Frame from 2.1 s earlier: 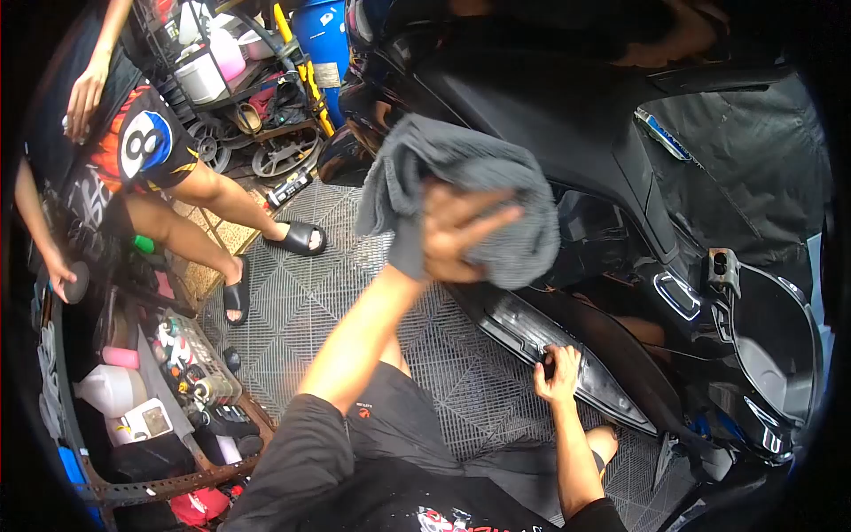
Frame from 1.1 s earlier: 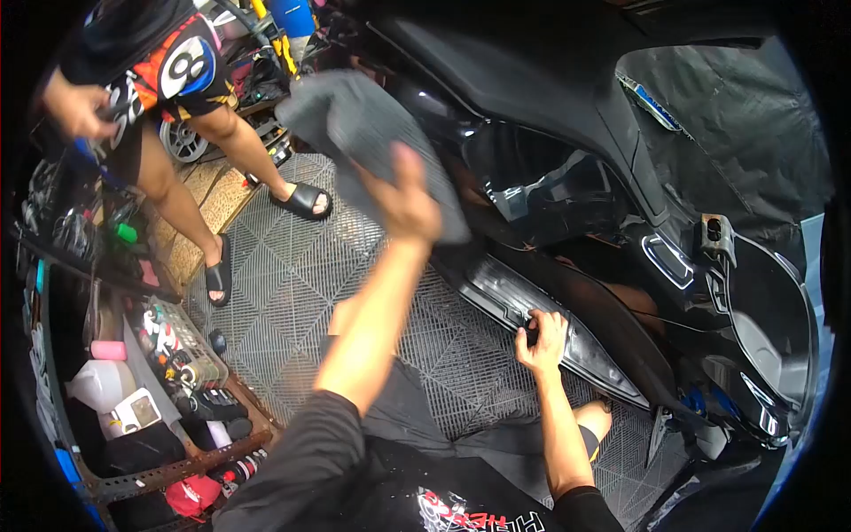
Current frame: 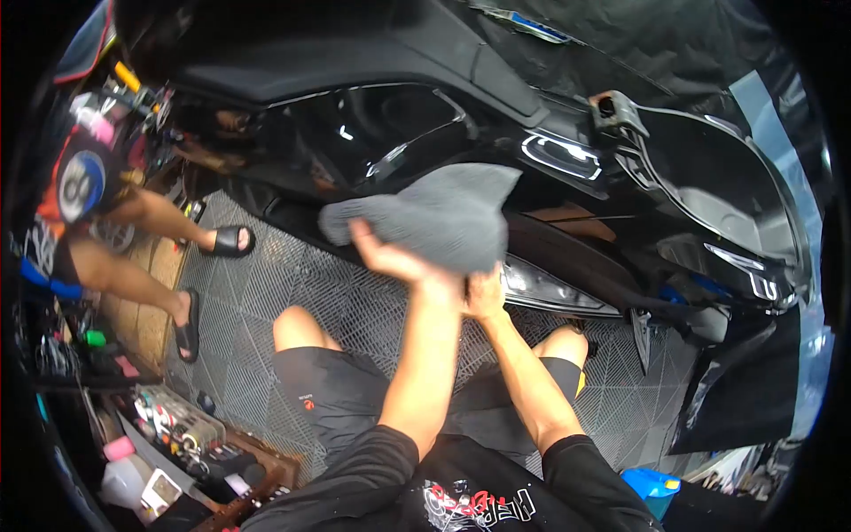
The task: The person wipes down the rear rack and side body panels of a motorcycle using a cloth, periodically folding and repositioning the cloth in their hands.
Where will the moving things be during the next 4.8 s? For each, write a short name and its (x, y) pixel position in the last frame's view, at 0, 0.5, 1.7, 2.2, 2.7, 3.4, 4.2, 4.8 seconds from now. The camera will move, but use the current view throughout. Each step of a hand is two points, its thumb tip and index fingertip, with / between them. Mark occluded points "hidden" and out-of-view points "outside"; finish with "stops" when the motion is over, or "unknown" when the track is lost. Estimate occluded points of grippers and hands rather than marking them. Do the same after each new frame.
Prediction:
gray microfiber cloth: (432, 218) (468, 279) (368, 180) (455, 144) (388, 138) (394, 141) (392, 361) (464, 308)
left hand: (352, 222)/(391, 185) (388, 272)/(436, 253) (312, 350)/(305, 335) (307, 353)/(302, 339) (307, 351)/(304, 336) (306, 350)/(301, 334) (337, 375)/(359, 355) (435, 317)/(449, 295)
right hand: (453, 285)/(461, 262) (466, 294)/(483, 257) (368, 314)/(331, 195) (408, 195)/(435, 129) (358, 202)/(344, 115) (370, 214)/(370, 135) (436, 345)/(450, 316) (464, 345)/(470, 312)

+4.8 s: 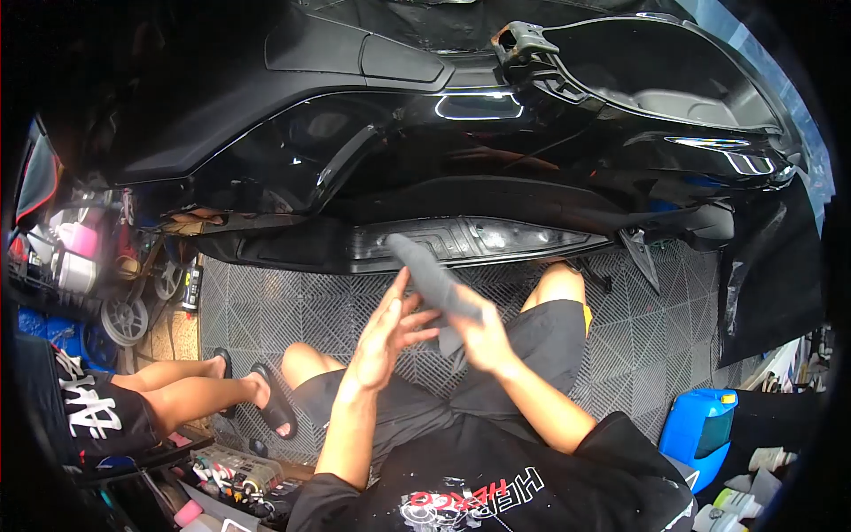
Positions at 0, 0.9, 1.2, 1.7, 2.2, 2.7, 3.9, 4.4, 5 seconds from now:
gray microfiber cloth: (433, 282) (413, 110) (412, 115) (325, 123) (255, 167) (279, 185) (492, 130) (499, 152) (393, 206)
left hand: (392, 298)/(412, 274) (352, 382)/(340, 366) (348, 380)/(337, 366) (352, 381)/(340, 367) (354, 379)/(341, 365) (357, 377)/(346, 364) (361, 366)/(351, 354) (362, 361)/(353, 351) (342, 337)/(343, 322)
right hand: (442, 317)/(442, 284) (361, 165)/(353, 106) (380, 186)/(363, 129) (319, 194)/(276, 135) (269, 250)/(204, 211) (304, 263)/(236, 230) (443, 174)/(449, 118) (464, 194)/(457, 144) (430, 219)/(417, 185)

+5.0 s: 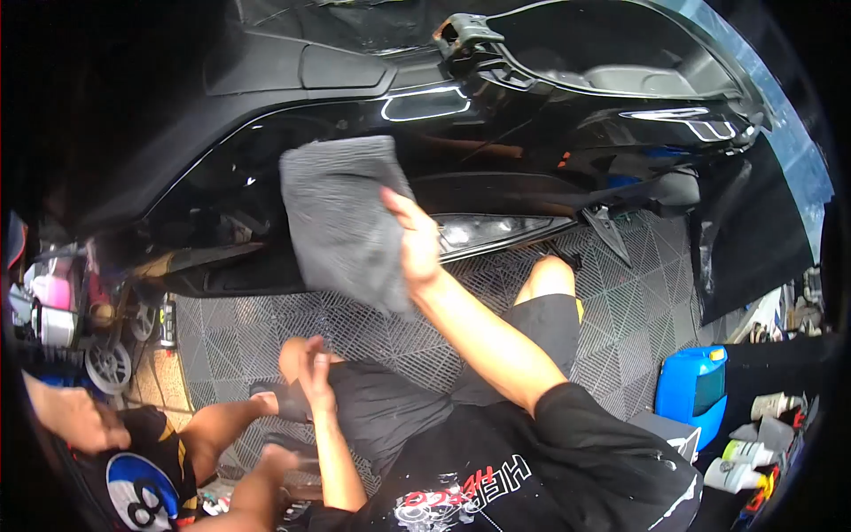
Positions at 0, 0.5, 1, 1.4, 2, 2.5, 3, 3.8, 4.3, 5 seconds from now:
gray microfiber cloth: (348, 219) (450, 335) (491, 200) (283, 172) (188, 224) (193, 238) (171, 232) (408, 229) (230, 191) (237, 178)
left hand: (319, 357)/(318, 340) (400, 350)/(389, 313) (382, 244)/(373, 249) (389, 249)/(364, 236) (375, 242)/(362, 242) (377, 246)/(369, 251) (378, 244)/(369, 244) (375, 252)/(368, 250) (383, 233)/(370, 229) (381, 254)/(364, 254)
right hand: (387, 228)/(369, 195) (545, 303)/(478, 286) (487, 253)/(483, 188) (267, 244)/(241, 184) (248, 315)/(151, 288) (258, 356)/(171, 268) (233, 311)/(146, 305) (430, 237)/(400, 228) (250, 308)/(210, 221) (247, 290)/(202, 214)

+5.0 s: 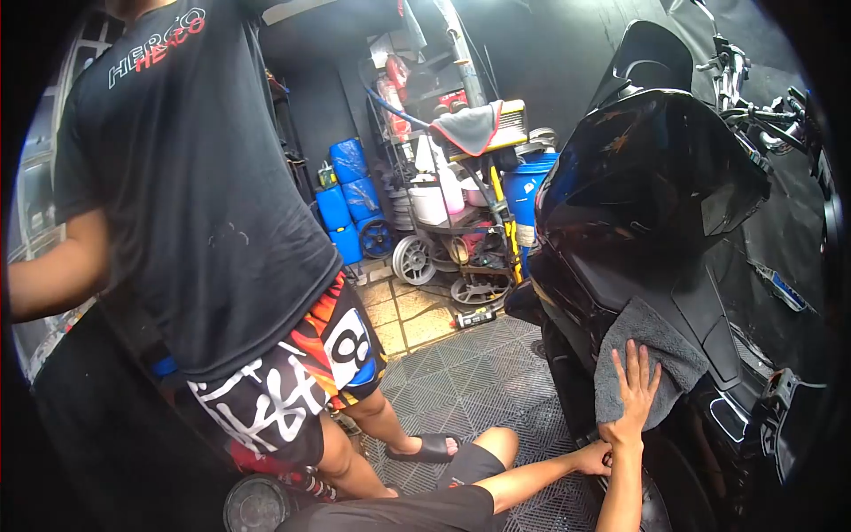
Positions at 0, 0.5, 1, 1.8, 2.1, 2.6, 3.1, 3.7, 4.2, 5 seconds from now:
gray microfiber cloth: (645, 362) (656, 384) (634, 369) (648, 382) (615, 370) (578, 361) (498, 486) (477, 410) (538, 288) (547, 292)
left hand: (613, 474)/(609, 463) (610, 484)/(617, 470) (602, 490)/(601, 477) (608, 483)/(604, 469) (605, 483)/(616, 468) (610, 464)/(615, 456) (502, 489)/(510, 479) (494, 406)/(503, 391) (553, 290)/(532, 261) (550, 325)/(556, 293)
right hand: (589, 402)/(616, 350) (610, 401)/(644, 364) (571, 423)/(594, 361) (592, 411)/(616, 359) (593, 417)/(584, 370) (573, 398)/(568, 366) (540, 459)/(539, 457) (582, 467)/(609, 444) (587, 462)/(608, 447) (594, 463)/(613, 453)

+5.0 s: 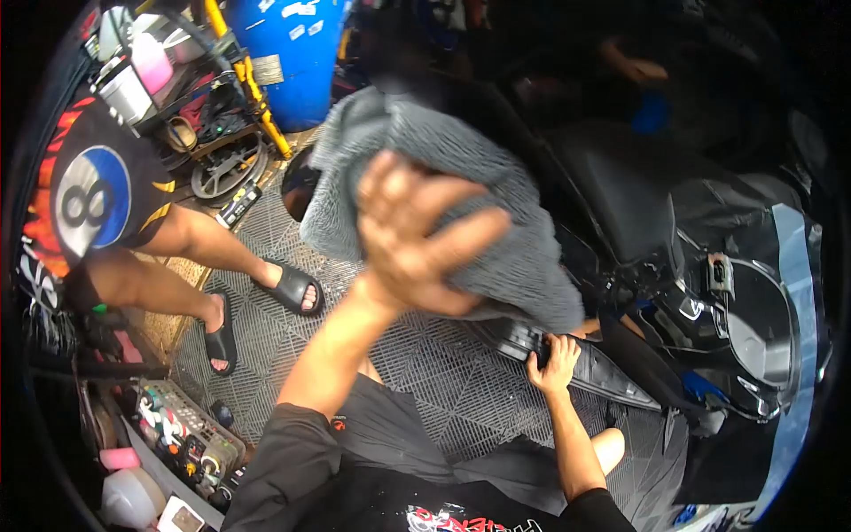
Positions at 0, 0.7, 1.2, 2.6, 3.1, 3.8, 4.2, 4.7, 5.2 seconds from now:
gray microfiber cloth: (445, 206) (412, 218) (566, 322) hidden (700, 16) hidden hidden hidden hidden
left hand: (482, 283)/(489, 218) (384, 193)/(353, 154) (578, 329)/(531, 312) outside (647, 92)/(715, 42) unknown
right hand: (532, 355)/(547, 338) (537, 354)/(552, 337) (537, 356)/(553, 339) (557, 361)/(569, 349) (555, 361)/(568, 346) stops

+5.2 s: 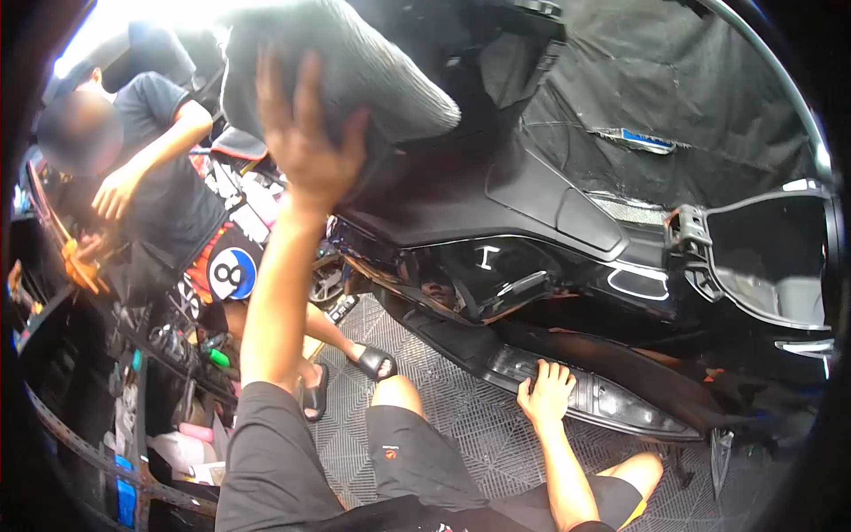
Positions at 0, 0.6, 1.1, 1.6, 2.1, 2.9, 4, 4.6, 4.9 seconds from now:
gray microfiber cloth: (332, 86) (350, 149) (304, 210) (304, 179) (330, 205) (413, 269) (390, 296) stops
left hand: (369, 99)/(315, 46) (345, 135)/(320, 110) (294, 213)/(289, 204) (314, 183)/(290, 155) (332, 207)/(321, 190) (448, 281)/(438, 256) (384, 288)/(381, 279) (382, 296)/(387, 292) (385, 297)/(391, 293)

